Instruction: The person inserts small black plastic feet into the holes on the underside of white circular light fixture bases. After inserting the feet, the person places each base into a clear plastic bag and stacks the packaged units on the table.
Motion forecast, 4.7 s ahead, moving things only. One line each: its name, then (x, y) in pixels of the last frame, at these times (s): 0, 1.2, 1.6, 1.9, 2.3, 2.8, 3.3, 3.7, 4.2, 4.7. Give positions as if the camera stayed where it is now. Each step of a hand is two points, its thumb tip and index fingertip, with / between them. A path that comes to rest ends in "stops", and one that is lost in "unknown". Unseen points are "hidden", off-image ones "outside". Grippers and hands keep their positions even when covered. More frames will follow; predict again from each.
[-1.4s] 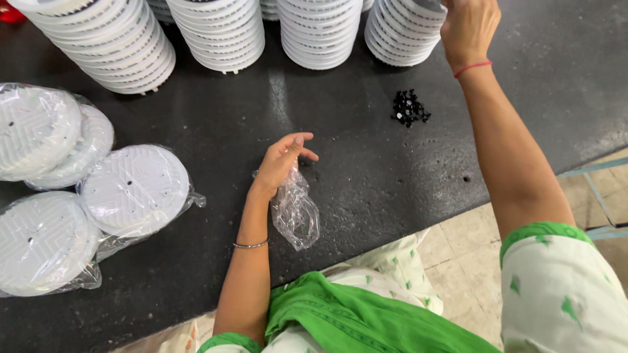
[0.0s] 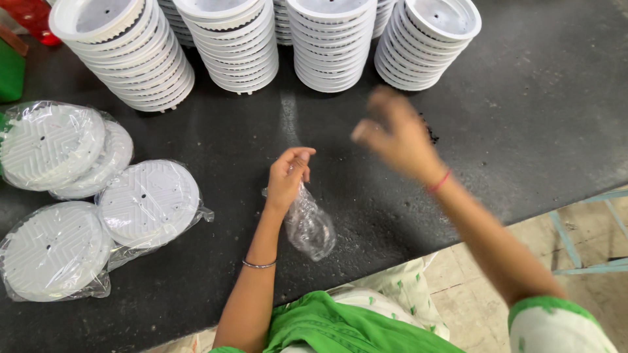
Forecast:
crumpled empty clear plastic bag: (309, 225) (486, 260) hidden hidden hidden hidden hidden hidden hidden hidden
white circular fixture base: (148, 203) (148, 203) (148, 203) (148, 203) (148, 203) (148, 203) (165, 202) (287, 196) (325, 194) (339, 213)
clear plastic wrapping bag: (151, 207) (151, 207) (151, 207) (151, 207) (151, 207) (151, 207) (168, 204) (286, 200) (324, 197) (337, 215)
left hand: (308, 152)/(316, 150) (422, 228)/(428, 215) (412, 232)/(417, 228) (404, 237)/(409, 232) (397, 242)/(403, 240) (383, 228)/(389, 220) (151, 187)/(111, 193) (238, 204)/(228, 192) (287, 190)/(282, 178) (342, 243)/(330, 205)
right hand: (361, 135)/(377, 102) (516, 264)/(512, 261) (436, 234)/(433, 231) (401, 229)/(399, 226) (396, 234)/(395, 233) (408, 237)/(408, 238) (445, 247)/(436, 257) (421, 223)/(410, 221) (344, 203)/(353, 172) (351, 227)/(350, 178)

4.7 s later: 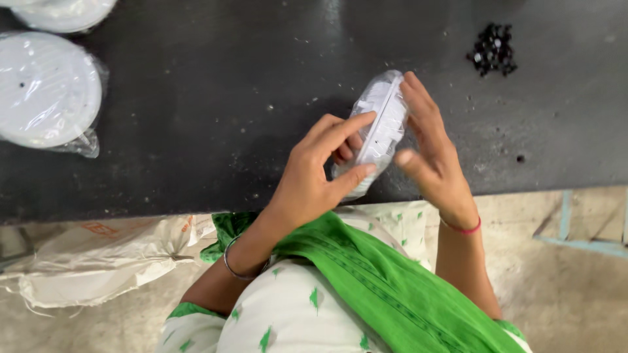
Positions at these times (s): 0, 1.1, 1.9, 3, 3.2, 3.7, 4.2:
white circular fixture base: (376, 130) (391, 148) (369, 157) (359, 128) (359, 128) (347, 127) (384, 133)
clear plastic wrapping bag: (373, 133) (395, 148) (388, 153) (379, 134) (372, 133) (368, 132) (310, 111)
left hand: (373, 169)/(373, 117) (341, 129)/(341, 133) (371, 107)/(379, 107) (341, 75)/(340, 65) (300, 86)/(297, 78) (301, 109)/(293, 114) (238, 86)/(256, 89)
right hand: (390, 153)/(408, 87) (450, 168)/(455, 168) (442, 138)/(447, 140) (429, 167)/(424, 156) (412, 163)/(415, 160) (394, 142)/(393, 132) (433, 140)/(428, 137)

